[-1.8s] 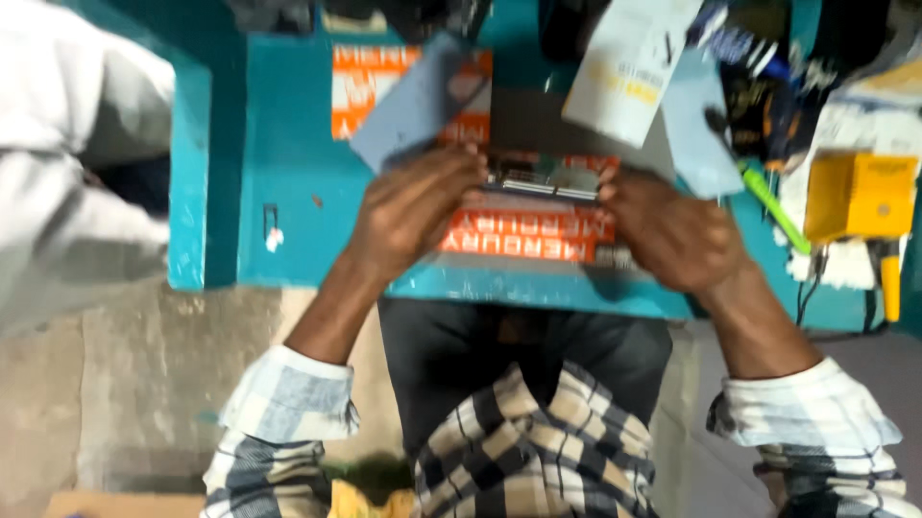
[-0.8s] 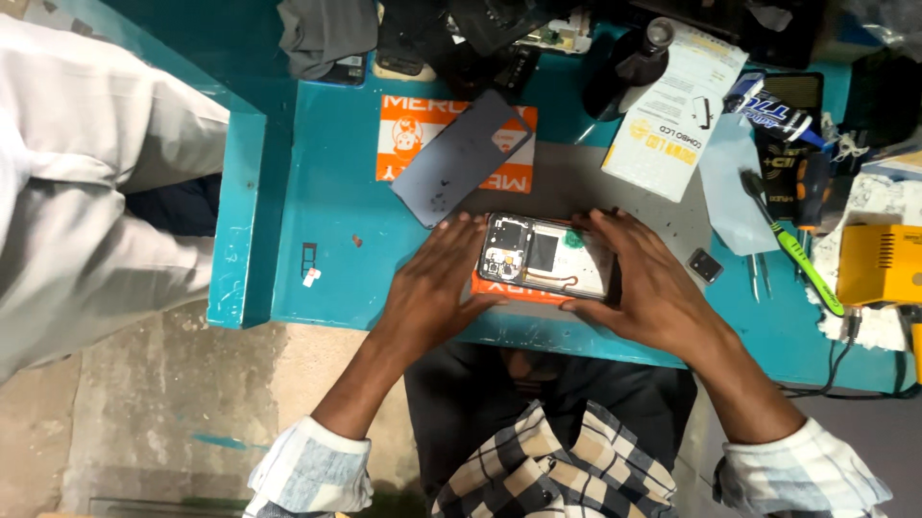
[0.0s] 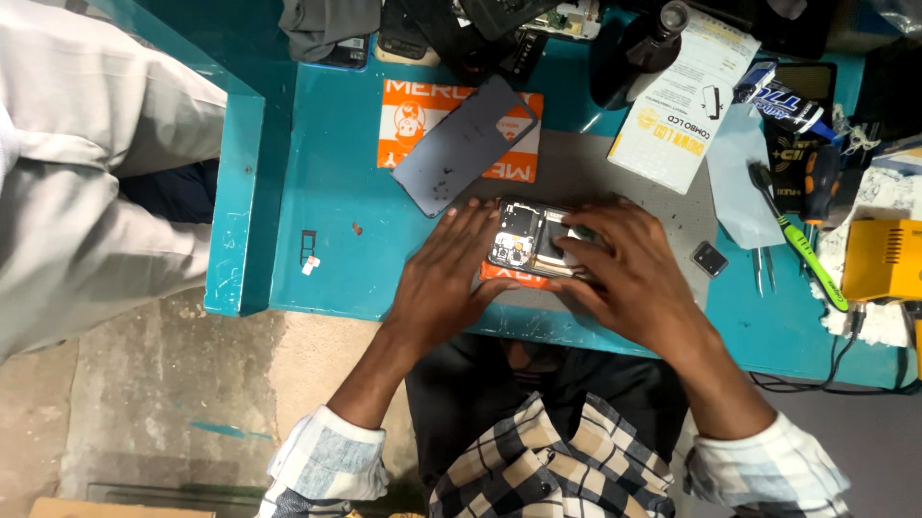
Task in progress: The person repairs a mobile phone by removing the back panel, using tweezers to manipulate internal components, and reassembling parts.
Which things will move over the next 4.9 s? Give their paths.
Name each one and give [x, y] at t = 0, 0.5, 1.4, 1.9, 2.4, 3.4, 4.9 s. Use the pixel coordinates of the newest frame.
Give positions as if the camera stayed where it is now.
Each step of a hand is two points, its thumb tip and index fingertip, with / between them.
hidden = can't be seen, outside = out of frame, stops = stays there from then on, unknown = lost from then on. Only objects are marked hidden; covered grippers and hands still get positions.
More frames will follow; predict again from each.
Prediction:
opened black smartphone: [550, 242] [550, 242] [554, 241] [552, 240] [556, 242] [553, 253] [554, 422]
left hand: [515, 286]/[493, 213] [510, 278]/[497, 219] [504, 271]/[497, 222] [503, 271]/[499, 223] [504, 274]/[503, 228] [510, 290]/[496, 227] [519, 426]/[536, 412]
right hand: [554, 294]/[560, 244] [558, 282]/[561, 265] [561, 263]/[569, 252] [553, 261]/[561, 246] [543, 278]/[555, 240] [555, 304]/[563, 222] [545, 469]/[599, 406]

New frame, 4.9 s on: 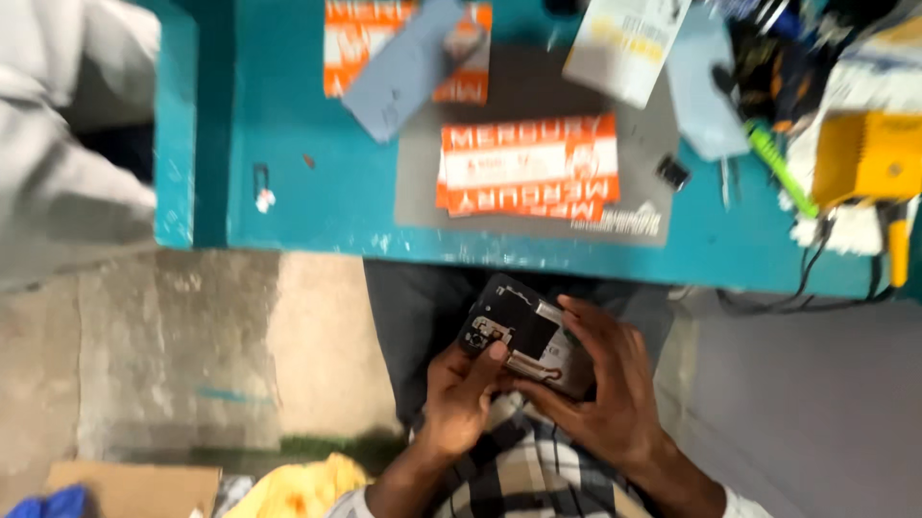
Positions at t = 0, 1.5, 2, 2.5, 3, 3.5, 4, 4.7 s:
opened black smartphone: [530, 338] [543, 437] [541, 432] [542, 428] [540, 427] [538, 426] [529, 428] [513, 435]
left hand: [496, 349]/[515, 335] [511, 455]/[520, 438] [515, 456]/[520, 429] [513, 457]/[518, 425] [511, 449]/[516, 424] [510, 454]/[519, 427] [506, 459]/[516, 422] [509, 459]/[507, 420]
right hand: [524, 386]/[570, 309] [569, 456]/[575, 433] [561, 447]/[570, 432] [557, 437]/[565, 430] [559, 436]/[565, 429] [546, 442]/[558, 434] [531, 429]/[544, 428] [516, 429]/[521, 426]

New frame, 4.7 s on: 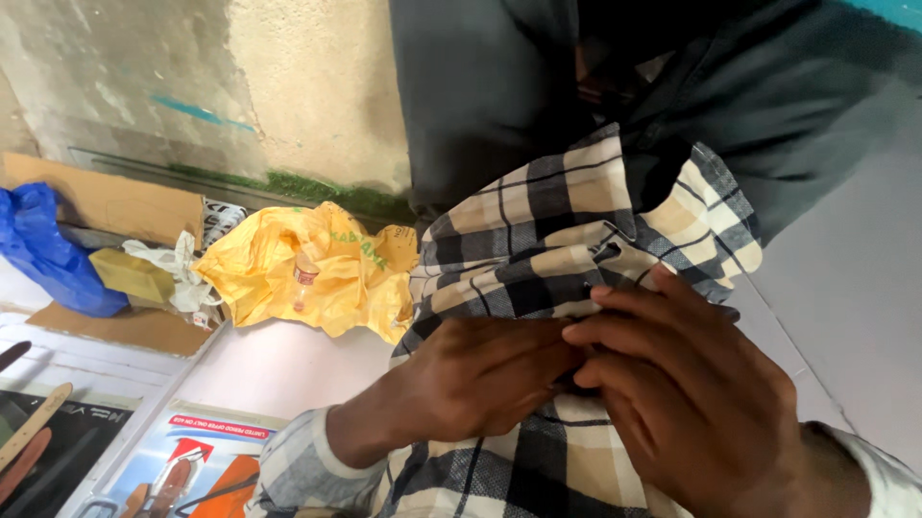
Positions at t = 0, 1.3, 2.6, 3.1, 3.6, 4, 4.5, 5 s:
opened black smartphone: [573, 366] [585, 359] [620, 346] [616, 348] [603, 352] [600, 348] [568, 304] [658, 285]
left hand: [553, 381]/[570, 343] [546, 371]/[559, 338] [539, 393]/[557, 362] [535, 395]/[551, 364] [514, 376]/[542, 358] [524, 394]/[546, 353] [496, 311]/[497, 271] [582, 242]/[599, 183]
right hand: [583, 363]/[594, 364] [585, 364]/[582, 356] [683, 335]/[728, 319] [685, 334]/[721, 316] [685, 333]/[716, 310] [680, 327]/[705, 307] [679, 293]/[701, 278] [702, 326]/[748, 276]

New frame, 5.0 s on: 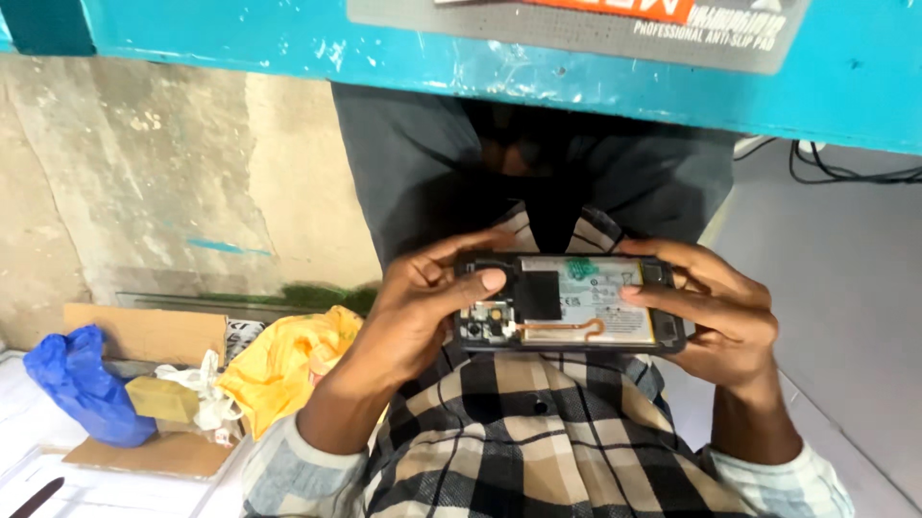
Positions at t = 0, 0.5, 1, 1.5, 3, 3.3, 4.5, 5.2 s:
opened black smartphone: [568, 302] [563, 297] [501, 293] [488, 295] [535, 362] [537, 370] [509, 345] [492, 349]
left hand: [496, 278]/[512, 236] [494, 292]/[491, 258] [430, 231]/[435, 222] [421, 230]/[428, 228] [499, 358]/[487, 340] [504, 368]/[493, 348] [464, 329]/[464, 320] [439, 321]/[442, 314]
right hand: [616, 330]/[629, 283] [645, 330]/[625, 281] [600, 359]/[581, 316] [562, 346]/[560, 322] [570, 368]/[563, 329] [575, 386]/[556, 350] [556, 374]/[552, 330] [551, 395]/[537, 358]

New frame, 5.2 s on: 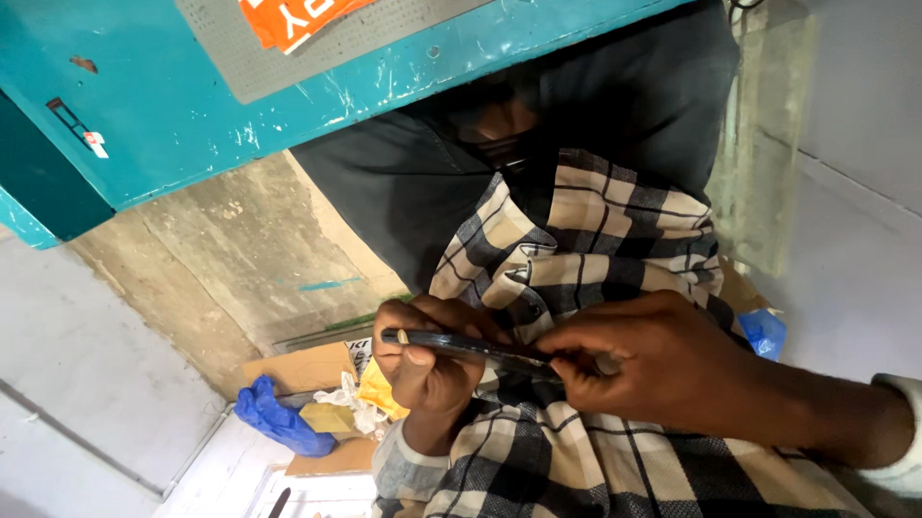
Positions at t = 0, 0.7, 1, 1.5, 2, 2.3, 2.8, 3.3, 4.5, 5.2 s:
opened black smartphone: [483, 353] [482, 358] [476, 350] [476, 340] [467, 335] [463, 329] [415, 316] [393, 288] [248, 158] [224, 148]
left hand: [413, 348]/[427, 333] [408, 361]/[430, 337] [379, 335]/[406, 324] [374, 322]/[400, 308] [370, 317]/[390, 298] [372, 311]/[391, 293] [286, 306]/[313, 278] [249, 265]/[279, 237] [60, 149]/[91, 93] [40, 121]/[60, 55]
right hand: [560, 380]/[537, 346] [571, 392]/[548, 347] [571, 389]/[549, 355] [576, 386]/[543, 351] [573, 384]/[537, 348] [583, 383]/[540, 346] [562, 362]/[537, 331] [558, 331]/[537, 306] [424, 177]/[407, 155] [409, 207]/[377, 151]

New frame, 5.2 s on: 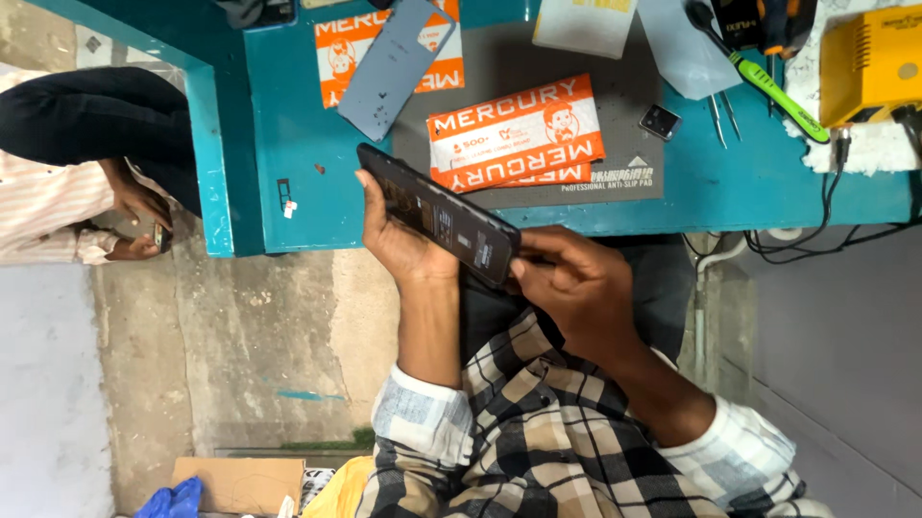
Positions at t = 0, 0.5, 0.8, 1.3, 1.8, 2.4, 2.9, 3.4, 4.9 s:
opened black smartphone: [438, 216] [443, 211] [474, 205] [474, 215] [476, 238] [445, 273] [438, 294] [446, 285] [469, 293]
left hand: [360, 178]/[382, 159] [350, 187]/[376, 155] [384, 166]/[412, 98] [424, 221]/[423, 108] [429, 255]/[419, 122] [419, 333]/[406, 179] [415, 362]/[394, 223] [420, 351]/[407, 217] [441, 357]/[433, 230]
right hand: [519, 268]/[513, 239] [533, 277]/[520, 246] [539, 283]/[543, 240] [553, 298]/[549, 247] [538, 320]/[531, 249] [465, 305]/[440, 278] [470, 331]/[447, 308] [472, 325]/[449, 304] [492, 352]/[469, 320]

